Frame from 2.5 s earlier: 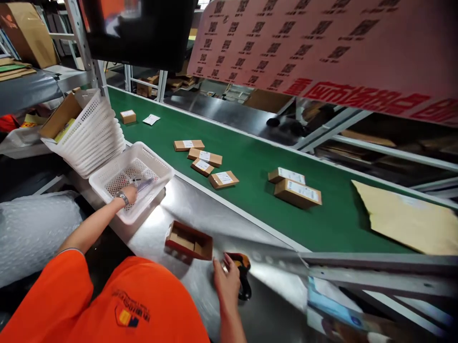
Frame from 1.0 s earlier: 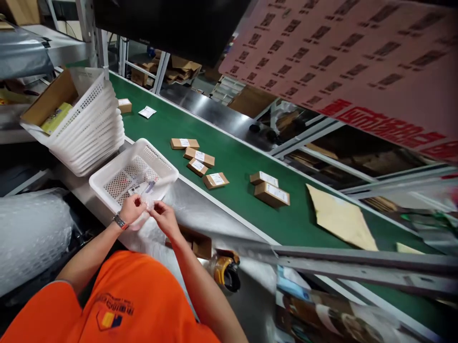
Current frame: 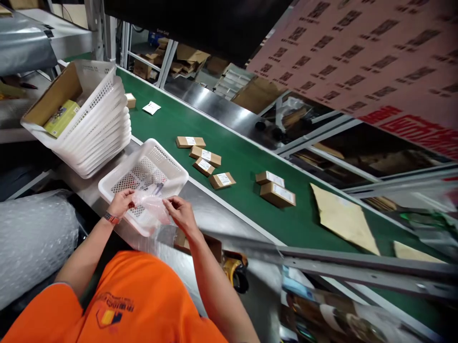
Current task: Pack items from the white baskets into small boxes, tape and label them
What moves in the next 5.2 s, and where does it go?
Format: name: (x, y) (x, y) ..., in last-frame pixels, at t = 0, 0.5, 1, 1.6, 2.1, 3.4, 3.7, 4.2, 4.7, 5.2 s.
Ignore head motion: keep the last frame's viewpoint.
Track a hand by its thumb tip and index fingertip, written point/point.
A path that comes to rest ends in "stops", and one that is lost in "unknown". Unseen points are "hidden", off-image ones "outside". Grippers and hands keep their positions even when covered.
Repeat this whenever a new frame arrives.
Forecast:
clear bubble wrap pouch: (150, 209) (151, 206) (156, 210) (163, 215) (162, 233) (136, 200) (136, 197) (151, 202) (187, 248) (194, 241)
slim purple packaged item: (158, 190) (158, 190) (158, 190) (158, 190) (158, 190) (151, 191) (150, 195) (191, 191) (209, 238) (228, 256)
left hand: (139, 192)/(135, 193) (148, 201)/(143, 208) (151, 215)/(145, 218) (151, 206)/(151, 213) (158, 223)/(154, 225) (124, 191)/(121, 192) (123, 189)/(120, 190) (140, 193)/(140, 194) (198, 223)/(198, 224) (214, 222)/(210, 224)
right hand: (161, 199)/(164, 206) (165, 199)/(165, 206) (168, 205)/(167, 202) (178, 203)/(173, 211) (167, 208)/(164, 217) (161, 191)/(158, 192) (158, 192)/(156, 194) (202, 202)/(197, 202) (217, 241)/(208, 241) (239, 267)/(228, 257)

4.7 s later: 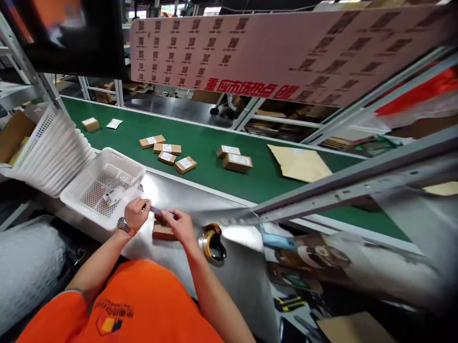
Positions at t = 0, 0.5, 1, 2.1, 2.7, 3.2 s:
clear bubble wrap pouch: (144, 226) (150, 220) (169, 215) (168, 216) (177, 229) hidden
slim purple packaged item: (160, 212) (177, 223) (189, 222) (177, 222) hidden hidden
left hand: (148, 202)/(151, 204) (161, 198)/(161, 202) (178, 211)/(177, 215) (174, 225)/(172, 228) (177, 231)/(175, 232) unknown
right hand: (161, 211)/(160, 215) (181, 226)/(177, 223) (191, 221)/(184, 225) (180, 216)/(182, 227) (188, 231)/(191, 236) (167, 231)/(171, 237)

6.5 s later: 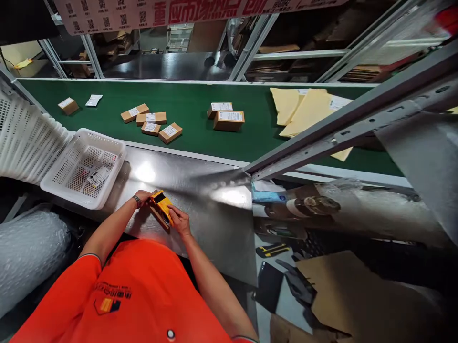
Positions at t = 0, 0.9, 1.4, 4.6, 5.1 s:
small brown cardboard box: (159, 212) (160, 211) (160, 210) (161, 199) (161, 199)
yellow tape dispenser: (164, 207) (175, 224) (181, 233) (214, 208) (214, 208)

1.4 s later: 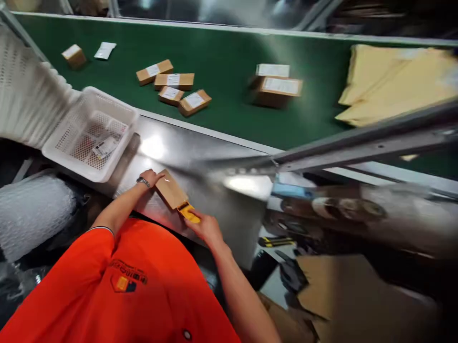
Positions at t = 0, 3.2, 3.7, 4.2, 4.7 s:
small brown cardboard box: (171, 191) (174, 179) stops
yellow tape dispenser: (190, 215) (232, 195) stops
white shipping label: (105, 147) hidden hidden (160, 155) (202, 198)
right hand: (191, 224)/(192, 217) (200, 211)/(205, 208) (203, 227)/(208, 219) (202, 196)/(189, 202) (202, 211)/(195, 211)

